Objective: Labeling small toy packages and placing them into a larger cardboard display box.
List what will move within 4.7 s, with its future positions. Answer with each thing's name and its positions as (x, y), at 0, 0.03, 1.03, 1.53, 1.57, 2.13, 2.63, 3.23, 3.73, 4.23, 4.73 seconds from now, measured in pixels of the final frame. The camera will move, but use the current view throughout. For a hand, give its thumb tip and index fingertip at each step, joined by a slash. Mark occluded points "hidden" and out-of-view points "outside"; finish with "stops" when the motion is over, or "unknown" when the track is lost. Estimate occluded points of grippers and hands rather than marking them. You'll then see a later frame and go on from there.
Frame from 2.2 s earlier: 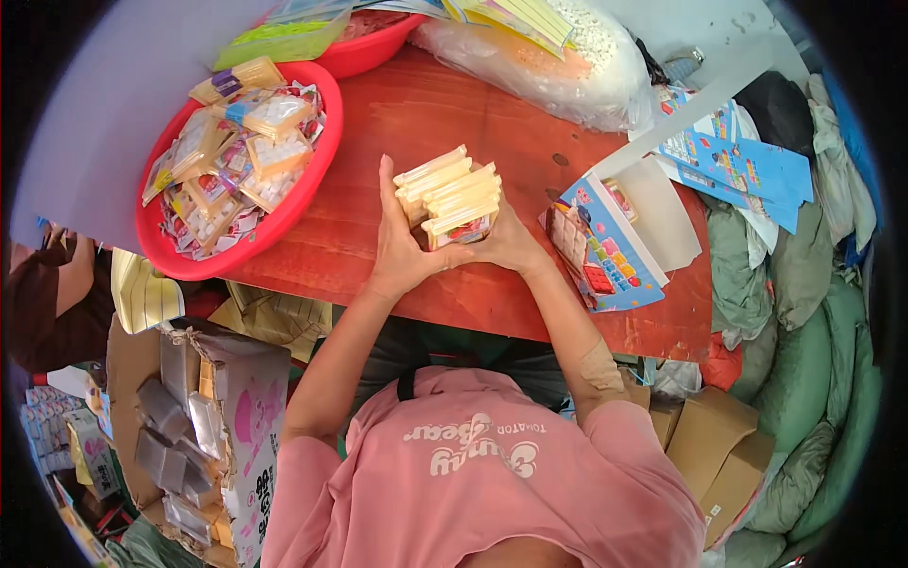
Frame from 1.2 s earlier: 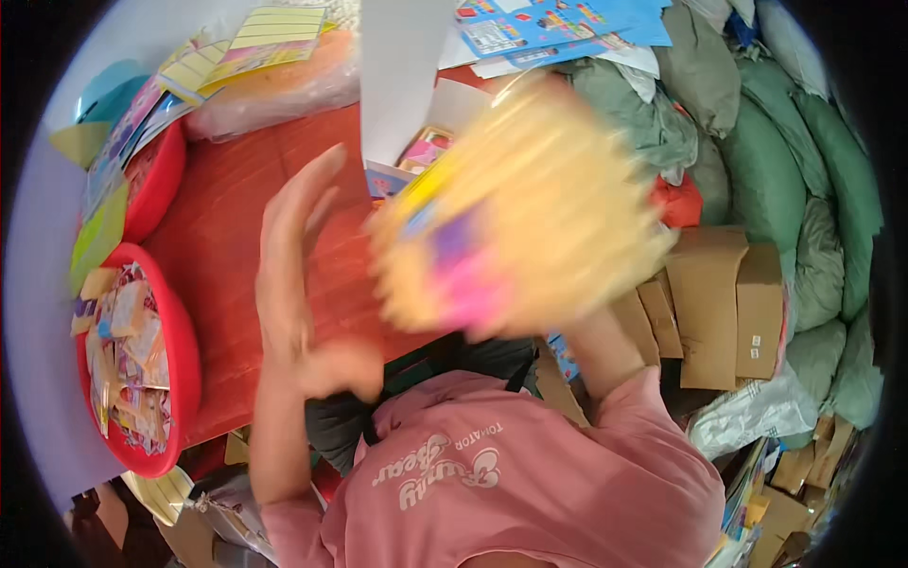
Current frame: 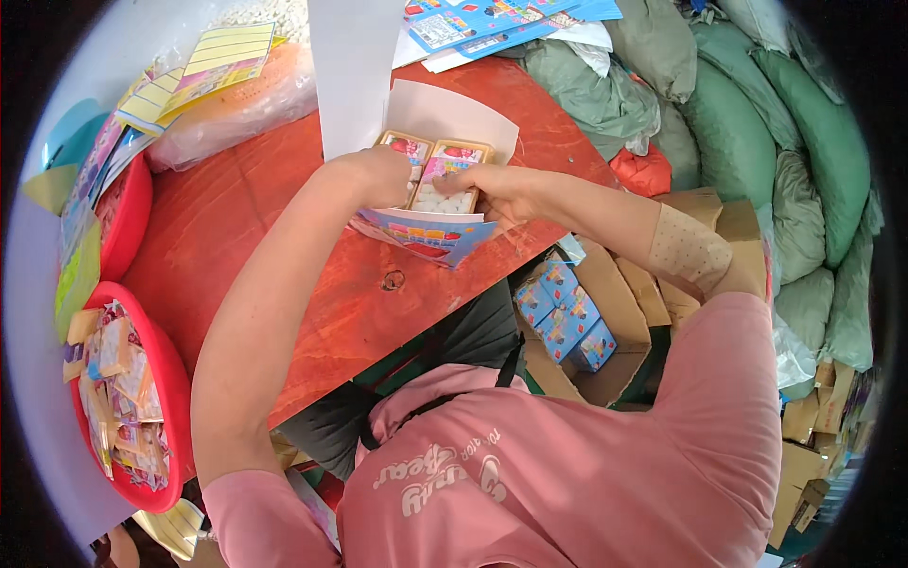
stack of yellow toy packages: hidden hidden hidden hidden hidden (111, 319) (121, 346) (210, 328) (245, 322) (251, 370) (241, 379)
left hand: (392, 195)/(387, 193) (392, 196)/(388, 193) (144, 321)/(143, 312) (122, 433)/(101, 394) (125, 434)/(100, 392) (126, 434)/(94, 395) (119, 431)/(79, 391) (190, 417)/(229, 353) (217, 354)/(217, 338) (241, 374)/(232, 358) (227, 384)/(224, 372)
right hand: (432, 183)/(434, 200) (431, 183)/(437, 205) (179, 268)/(237, 221) (117, 350)/(120, 301) (117, 349)/(120, 301) (98, 337)/(107, 327) (117, 370)/(117, 347) (197, 317)/(177, 304) (236, 341)/(223, 320) (157, 336)/(154, 280) (139, 396)/(128, 355)

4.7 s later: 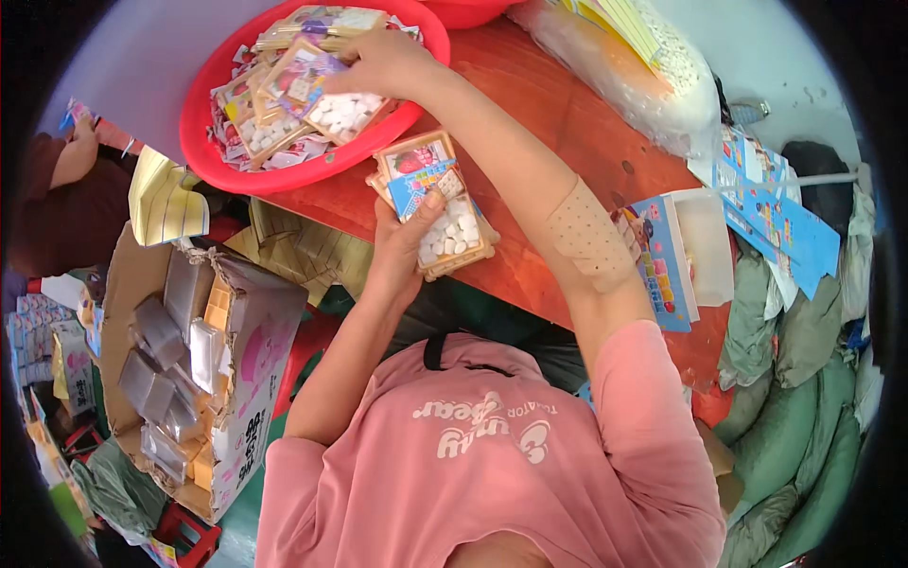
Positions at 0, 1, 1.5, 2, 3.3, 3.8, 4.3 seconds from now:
stack of yellow toy packages: (433, 203) (528, 192) (507, 206) (736, 291) (696, 218) (691, 216) (685, 213)
left hand: (432, 193)/(414, 180) (528, 241)/(499, 154) (503, 272)/(486, 175) (656, 219)/(635, 114) (698, 269)/(715, 240) (672, 249)/(672, 248) (669, 246)/(664, 243)
right hand: (327, 97)/(354, 66) (515, 268)/(527, 184) (493, 277)/(496, 215) (678, 319)/(718, 276) (679, 216)/(661, 212) (705, 209)/(663, 242) (685, 242)/(694, 217)

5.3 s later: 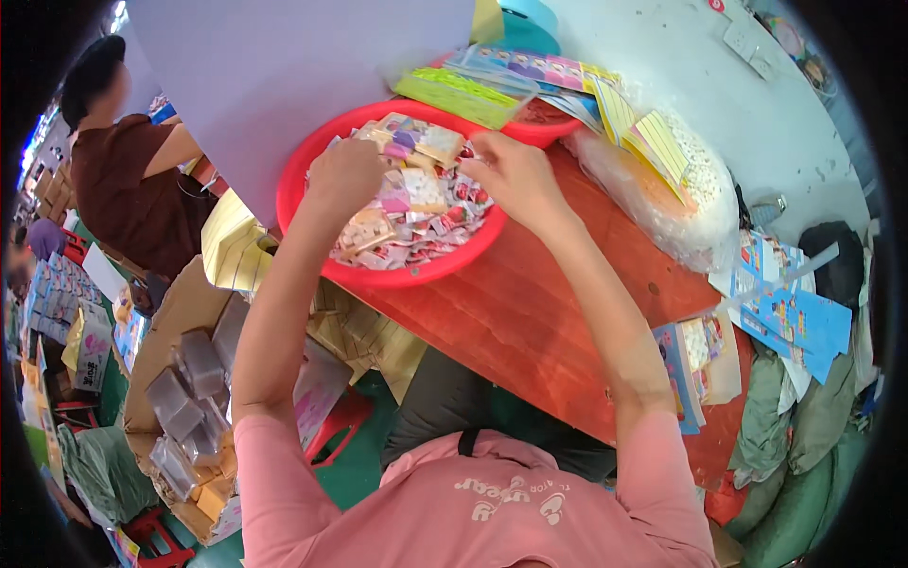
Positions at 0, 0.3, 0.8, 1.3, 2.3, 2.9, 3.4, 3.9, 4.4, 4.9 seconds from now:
stack of yellow toy packages: (414, 143) (397, 146) (417, 146) (345, 135) (343, 169) (301, 173) (307, 174) (290, 143) (292, 179) (490, 227)
left hand: (379, 161)/(367, 164) (372, 142)/(350, 152) (388, 119)/(376, 116) (314, 100)/(333, 105) (296, 137)/(339, 125) (277, 145)/(271, 138) (288, 142)/(285, 138) (270, 121)/(280, 115) (276, 155)/(270, 147) (489, 204)/(458, 167)
right hand: (466, 165)/(475, 145) (405, 143)/(427, 132) (395, 135)/(403, 134) (389, 107)/(396, 95) (338, 175)/(366, 129) (361, 233)/(392, 193) (399, 156)/(398, 150) (375, 135)/(400, 147) (416, 143)/(417, 146) (523, 241)/(529, 214)

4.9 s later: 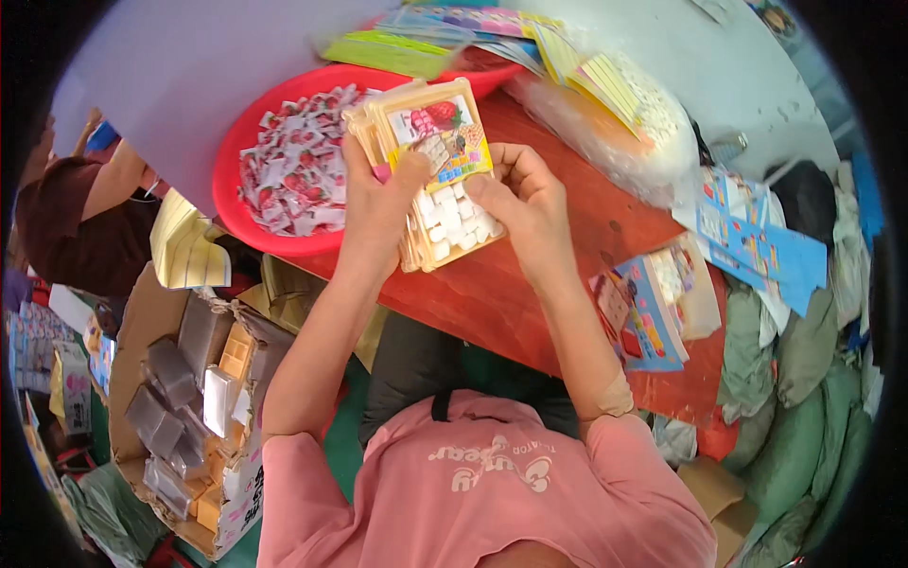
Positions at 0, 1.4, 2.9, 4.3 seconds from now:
stack of yellow toy packages: (430, 173) (520, 278) (676, 317) (645, 313)
left hand: (423, 146)/(389, 117) (517, 348)/(521, 274) (657, 271)/(650, 267) (650, 313)/(659, 267)
right hand: (467, 183)/(471, 155) (510, 341)/(543, 268) (666, 316)/(643, 340) (710, 320)/(678, 288)

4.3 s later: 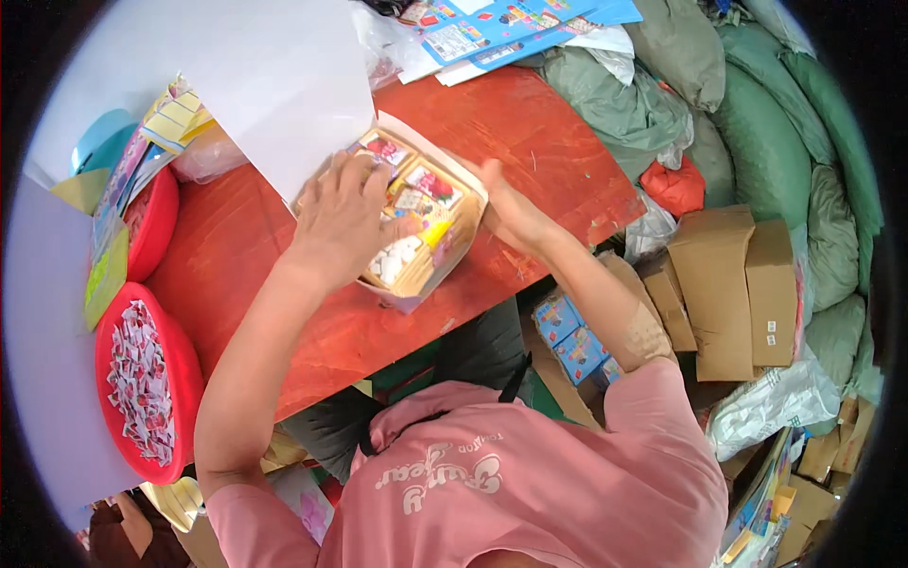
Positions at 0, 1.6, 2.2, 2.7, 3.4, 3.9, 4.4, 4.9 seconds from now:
stack of yellow toy packages: (411, 227) (411, 232) (411, 229) (415, 230) (419, 205) (423, 181) (415, 179) (416, 228)
left hand: (413, 224)/(382, 170) (422, 227)/(387, 159) (424, 226)/(408, 149) (430, 222)/(409, 144) (419, 189)/(388, 141) (414, 185)/(394, 142) (414, 192)/(395, 141) (419, 190)/(389, 141)
right hand: (486, 151)/(434, 155) (444, 184)/(432, 157) (420, 161)/(410, 149) (457, 181)/(443, 165) (450, 250)/(447, 218) (423, 234)/(424, 236) (427, 234)/(409, 209) (403, 264)/(411, 156)

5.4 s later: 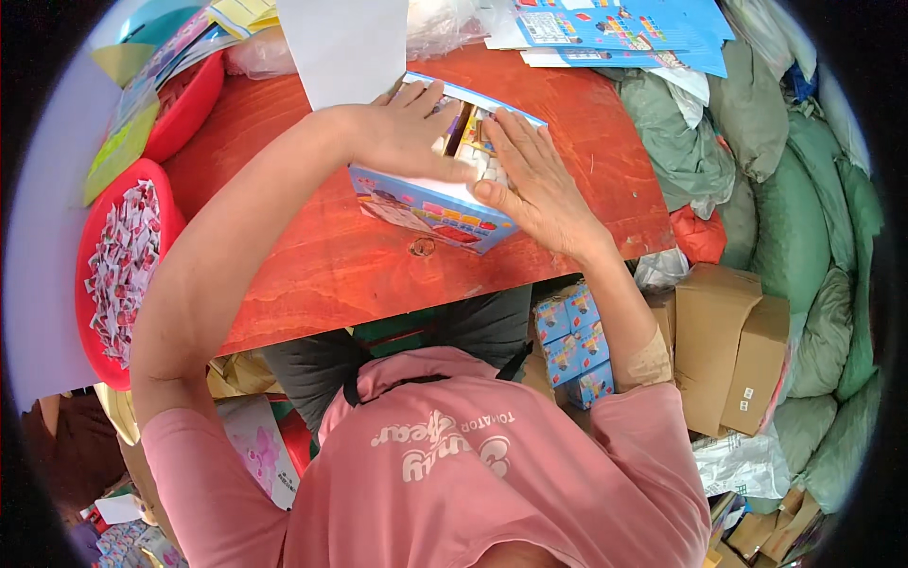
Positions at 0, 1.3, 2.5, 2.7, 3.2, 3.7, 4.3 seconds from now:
blue cardboard display box: (447, 173) (451, 164) (428, 158) (412, 161) (411, 202) (420, 199) (409, 210)
stack of yellow toy packages: (482, 148) (481, 150) (439, 195) (433, 196) (416, 251) hidden hidden
left hand: (466, 155)/(445, 103) (395, 171)/(396, 161) (470, 128)/(479, 93) (464, 146)/(474, 112) (462, 213)/(485, 182) (442, 175)/(467, 143) (302, 183)/(317, 173)

